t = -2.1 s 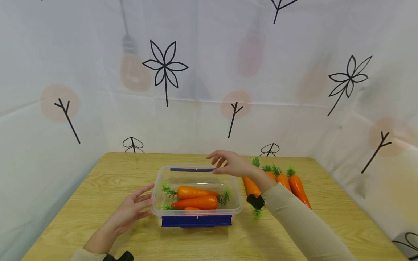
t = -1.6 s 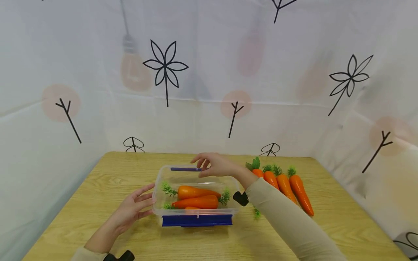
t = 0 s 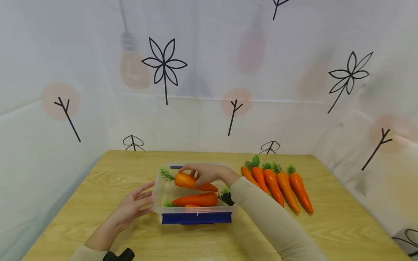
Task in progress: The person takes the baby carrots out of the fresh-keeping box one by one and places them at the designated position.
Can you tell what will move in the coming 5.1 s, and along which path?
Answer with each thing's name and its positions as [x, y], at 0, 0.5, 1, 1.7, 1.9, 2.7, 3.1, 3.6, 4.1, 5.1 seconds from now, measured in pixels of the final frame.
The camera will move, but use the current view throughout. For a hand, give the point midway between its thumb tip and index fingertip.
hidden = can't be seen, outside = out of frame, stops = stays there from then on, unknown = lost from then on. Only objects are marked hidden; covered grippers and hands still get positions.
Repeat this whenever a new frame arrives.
light orange toy carrot: [194, 183] [188, 176] [200, 179] [224, 176] [229, 177] [248, 181] [260, 183] [274, 184] [289, 186] [311, 190]
right hand: [191, 181] [187, 171] [201, 170] [227, 166] [232, 165] [252, 169] [265, 172] [280, 174] [296, 176] [318, 181]

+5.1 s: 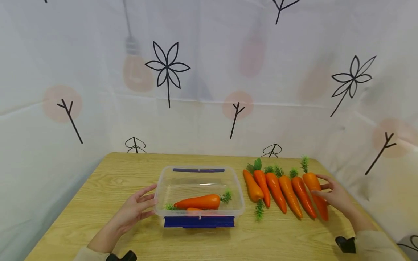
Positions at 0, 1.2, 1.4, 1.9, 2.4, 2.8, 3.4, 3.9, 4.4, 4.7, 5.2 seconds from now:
right hand: [321, 184] [322, 188] [322, 183] [311, 169] [294, 162] [277, 162] [247, 167] [223, 174] [204, 180] [199, 188] [199, 204]

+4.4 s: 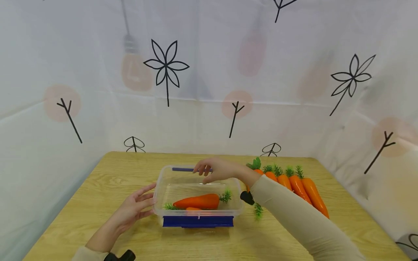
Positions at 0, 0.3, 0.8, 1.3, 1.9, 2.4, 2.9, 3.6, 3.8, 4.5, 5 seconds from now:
red-orange toy carrot: [199, 202] [199, 202] [199, 202] [200, 200] [196, 179] [202, 167] [214, 160] [237, 162] [243, 164] [261, 169] [276, 173]
right hand: [203, 179] [198, 188] [198, 204] [199, 199] [196, 177] [203, 164] [216, 156] [240, 157] [246, 160] [265, 165] [280, 169]

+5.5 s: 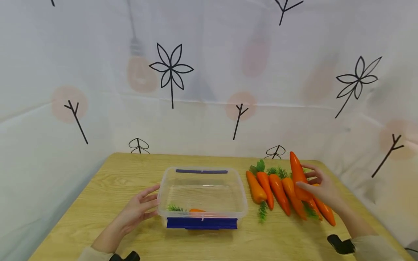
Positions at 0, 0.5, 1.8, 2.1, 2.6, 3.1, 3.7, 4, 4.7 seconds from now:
red-orange toy carrot: [299, 178] [315, 181] [335, 202] [335, 204] stops
right hand: [306, 174] [320, 178] [339, 197] [338, 199] [344, 192] [333, 182] [309, 171] [298, 167] [275, 162]

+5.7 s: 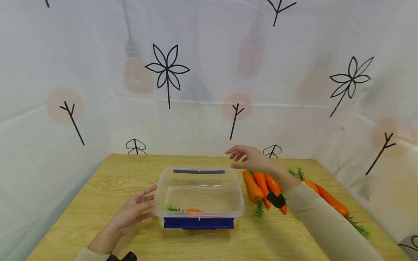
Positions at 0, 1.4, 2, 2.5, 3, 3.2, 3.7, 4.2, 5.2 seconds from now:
orange toy carrot: [199, 212] [199, 212] [198, 211] [203, 200] [200, 188] [201, 182] [213, 172] [231, 175] [274, 181]
right hand: [234, 161] [194, 190] [197, 212] [197, 201] [196, 187] [198, 178] [212, 164] [232, 164] [276, 168]

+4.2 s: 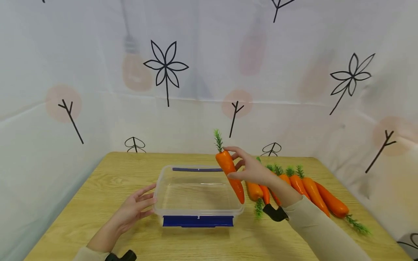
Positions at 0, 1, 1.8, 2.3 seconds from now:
orange toy carrot: [231, 173] [273, 180] [306, 183] [325, 185]
right hand: [231, 163] [276, 166] [309, 171] [326, 175]

